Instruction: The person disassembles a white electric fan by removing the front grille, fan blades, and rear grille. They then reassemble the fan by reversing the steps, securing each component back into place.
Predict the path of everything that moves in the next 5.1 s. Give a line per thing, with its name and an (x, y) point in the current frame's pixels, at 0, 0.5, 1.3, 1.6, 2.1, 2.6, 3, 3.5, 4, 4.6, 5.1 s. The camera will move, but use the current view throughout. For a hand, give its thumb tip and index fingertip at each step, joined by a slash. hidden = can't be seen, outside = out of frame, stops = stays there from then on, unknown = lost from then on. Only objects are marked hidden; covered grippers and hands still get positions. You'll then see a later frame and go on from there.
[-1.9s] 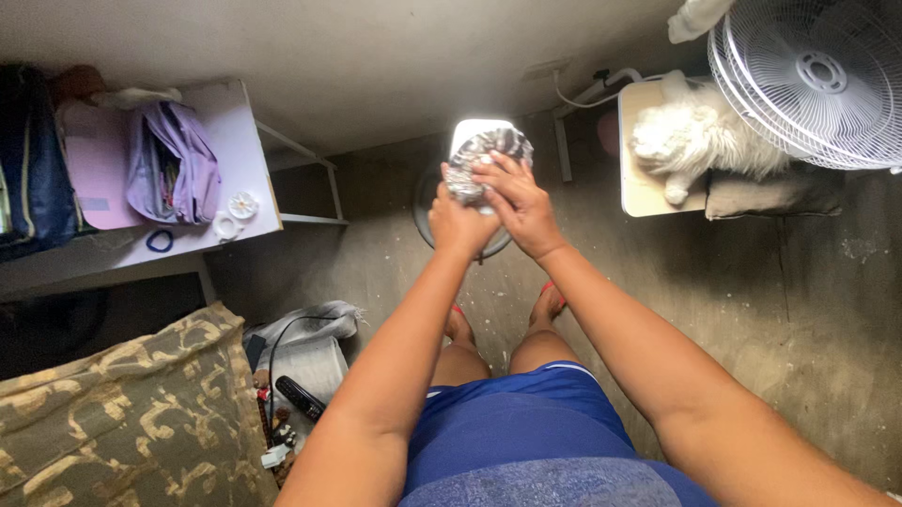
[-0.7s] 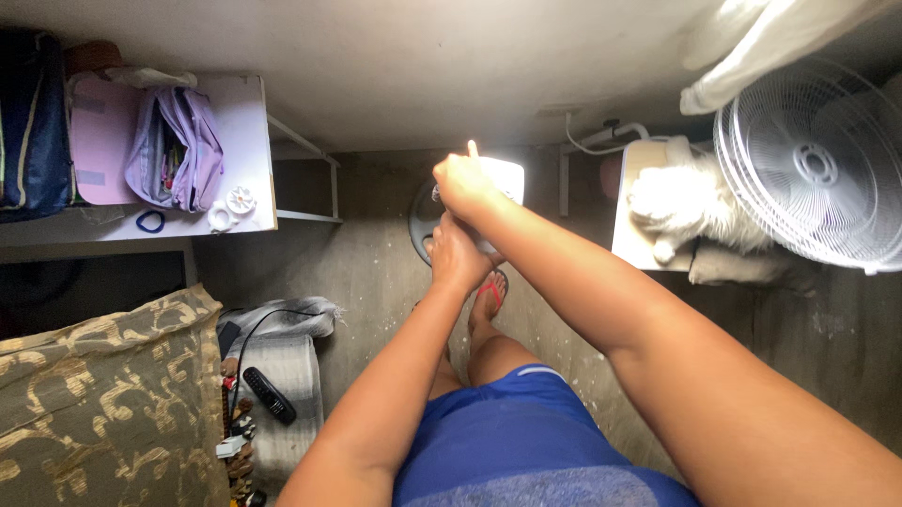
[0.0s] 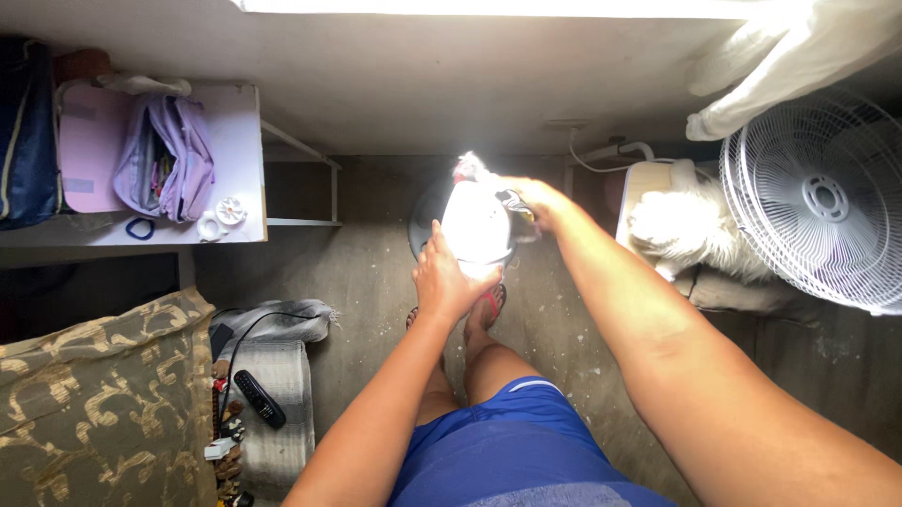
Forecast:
colorful patterned cloth: (496, 194) (482, 215) (479, 318) (448, 308) (479, 253) (478, 276) (525, 212) (518, 208) (479, 190) (463, 329) (499, 299)
white power cord: hidden hidden (483, 225) (481, 231) (478, 219) (478, 224) (474, 220) (472, 212) (504, 126) (389, 272) (472, 296)
left hand: (499, 272)/(429, 221) (492, 262)/(421, 219) (481, 241)/(422, 195) (482, 243)/(428, 197) (473, 227)/(444, 182) (465, 234)/(442, 189) (463, 234)/(443, 192) (463, 224)/(439, 208) (459, 150)/(468, 160) (405, 157)/(412, 169) (486, 253)/(481, 256)
right hand: (492, 174)/(481, 190) (477, 218)/(499, 207) (504, 288)/(481, 290) (452, 289)/(451, 298) (478, 284)/(483, 253) (504, 266)/(486, 255) (506, 241)/(499, 243) (506, 241)/(494, 251) (463, 220)/(438, 217) (462, 339)/(461, 333) (491, 276)/(476, 279)

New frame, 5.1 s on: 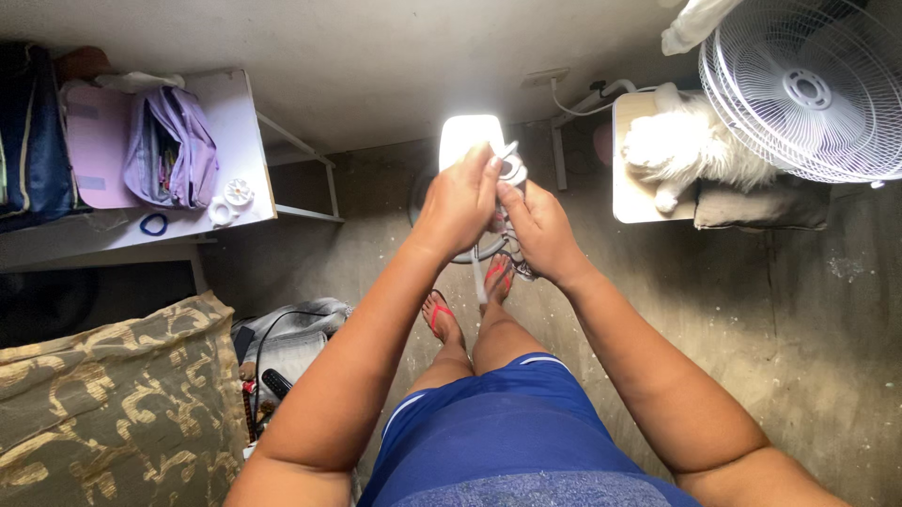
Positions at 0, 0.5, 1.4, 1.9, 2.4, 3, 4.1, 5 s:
colorful patterned cloth: (513, 211) (603, 208) (519, 162) (504, 186) (516, 223) (468, 238) (475, 176) (417, 168)
white power cord: (486, 211) (513, 156) (422, 116) (522, 178) (503, 164) (497, 173) (502, 169) (495, 165)
left hand: (493, 160)/(488, 169) (407, 94)/(397, 115) (425, 165)/(382, 148) (487, 182)/(433, 124) (486, 175)/(416, 127) (486, 177)/(416, 133) (468, 169)/(428, 137) (387, 174)/(405, 165)
right hand: (502, 186)/(487, 197) (605, 197)/(600, 204) (509, 187)/(530, 161) (499, 216)/(493, 205) (491, 222)/(479, 213) (480, 231)/(461, 222) (474, 221)/(476, 200) (439, 176)/(427, 163)

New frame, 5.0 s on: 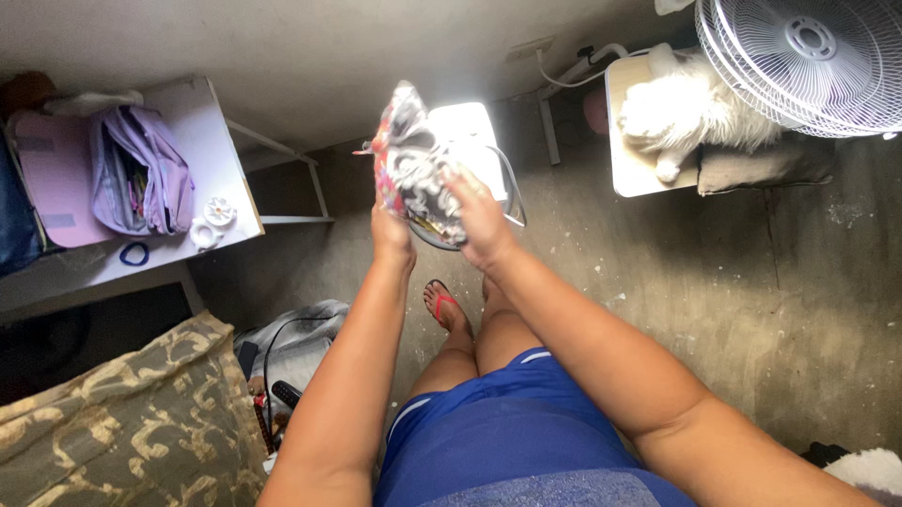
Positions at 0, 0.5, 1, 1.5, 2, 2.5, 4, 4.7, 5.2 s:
colorful patterned cloth: (417, 166) (383, 175) (461, 147) (447, 143) (424, 164) (557, 154) (692, 133) stops
white rear fan grille: (810, 39) (810, 39) (810, 39) (810, 39) (810, 39) (810, 39) (861, 64) (895, 96) (750, 179)
left hand: (385, 175)/(402, 162) (367, 173)/(387, 179) (475, 194)/(480, 161) (465, 185)/(460, 155) (451, 187)/(446, 177) (505, 145)/(522, 148) (693, 88)/(670, 85) (704, 129)/(695, 107) (582, 199)/(570, 177)
right hand: (444, 174)/(429, 161) (448, 202)/(438, 208) (491, 198)/(495, 169) (484, 190)/(488, 160) (481, 188)/(486, 156) (600, 162)/(558, 147) (897, 152)/(877, 160) (869, 225)/(882, 220) (754, 275)/(758, 271)

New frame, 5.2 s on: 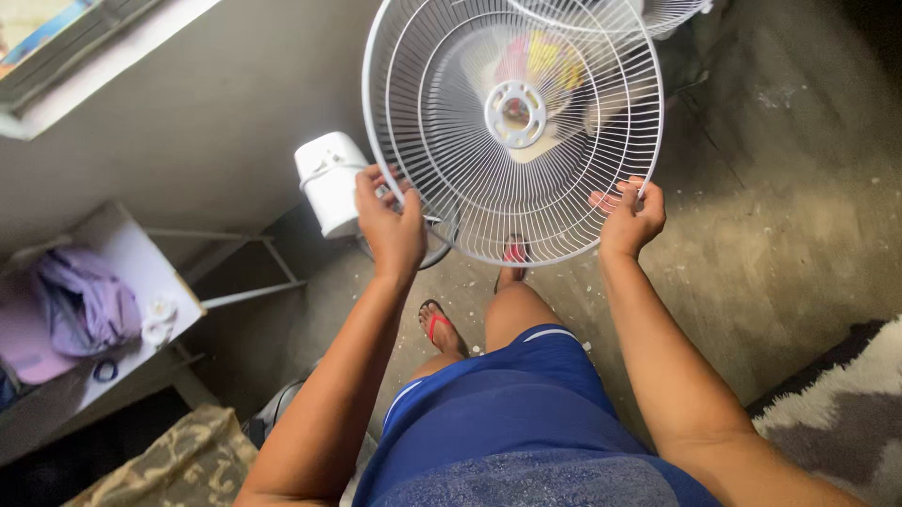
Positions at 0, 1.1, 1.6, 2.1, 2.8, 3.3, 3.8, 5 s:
white rear fan grille: (514, 114) (333, 289) (325, 278) (335, 259) (326, 263) (326, 261) (327, 256) (303, 273)
left hand: (407, 188)/(385, 174) (226, 347)/(229, 327) (346, 287)/(352, 282) (332, 258)/(367, 254) (319, 254)/(351, 241) (316, 256)/(350, 244) (324, 248)/(353, 248) (328, 252)/(354, 242)
right hand: (629, 187)/(631, 182) (450, 199)/(441, 200) (452, 202)/(438, 203) (453, 198)/(438, 199) (452, 204)/(441, 195) (450, 203)/(442, 196) (458, 203)/(449, 195) (375, 226)/(344, 218)

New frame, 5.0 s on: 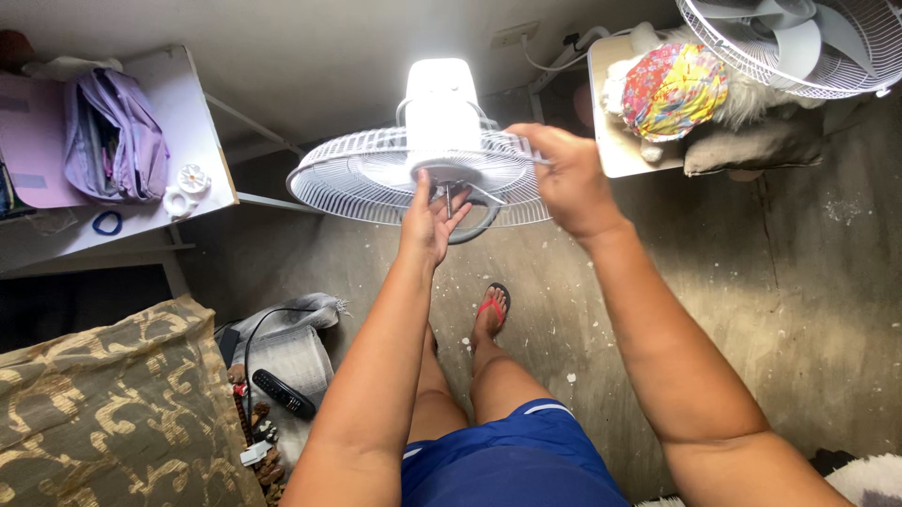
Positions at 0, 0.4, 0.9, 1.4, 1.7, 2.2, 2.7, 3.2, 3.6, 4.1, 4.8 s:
white rear fan grille: (440, 172) (441, 174) (440, 173) (446, 176) (447, 174) (464, 169) (475, 164) (472, 166) (463, 170) (449, 177) (461, 173)
white plastic ring nut: (178, 203) (178, 203) (178, 203) (178, 203) (178, 203) (178, 203) (161, 211) (236, 220) (426, 185) (449, 184) (457, 194)
left hand: (421, 175)/(439, 178) (421, 174)/(445, 178) (421, 172)/(445, 174) (424, 178)/(440, 178) (425, 177)/(444, 181) (366, 215)/(377, 215) (223, 219)/(193, 208) (282, 230)/(268, 234) (454, 204)/(442, 199) (468, 190)/(455, 187) (436, 167)/(433, 174)
right hand: (535, 153)/(508, 131) (532, 151)/(509, 131) (527, 145)/(491, 121) (466, 230)/(487, 214) (451, 173)/(451, 177) (458, 165)/(462, 168) (466, 162)/(466, 167) (461, 158)/(463, 164) (459, 168)/(469, 170) (475, 174)/(462, 178) (473, 176)/(472, 180)

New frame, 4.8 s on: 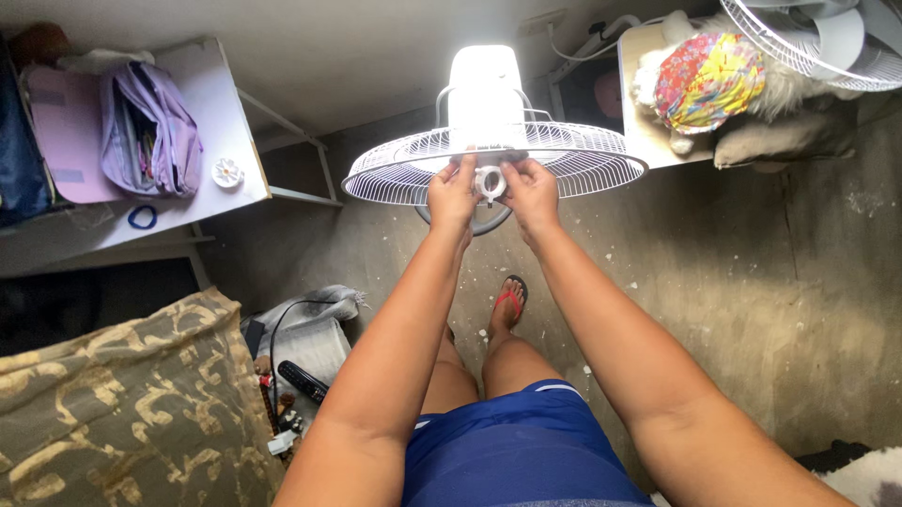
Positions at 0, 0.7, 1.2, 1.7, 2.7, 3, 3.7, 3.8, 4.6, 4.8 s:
white plastic ring nut: (490, 182) (495, 184) (485, 206) (494, 174) (494, 172) (491, 171) (491, 170) (491, 170) (490, 165) (491, 162)
left hand: (468, 153)/(461, 161) (466, 154)/(458, 162) (473, 154)/(466, 163) (477, 155)/(466, 164) (478, 154)/(470, 164) stops
right hand: (504, 164)/(502, 167) (484, 187)/(498, 170) (494, 203)/(488, 198) (483, 180)/(508, 175) (477, 178)/(508, 176) (482, 174)/(505, 176) (511, 227)/(511, 207) (516, 222)/(527, 189) (504, 219)/(507, 209) (504, 227)/(501, 224)

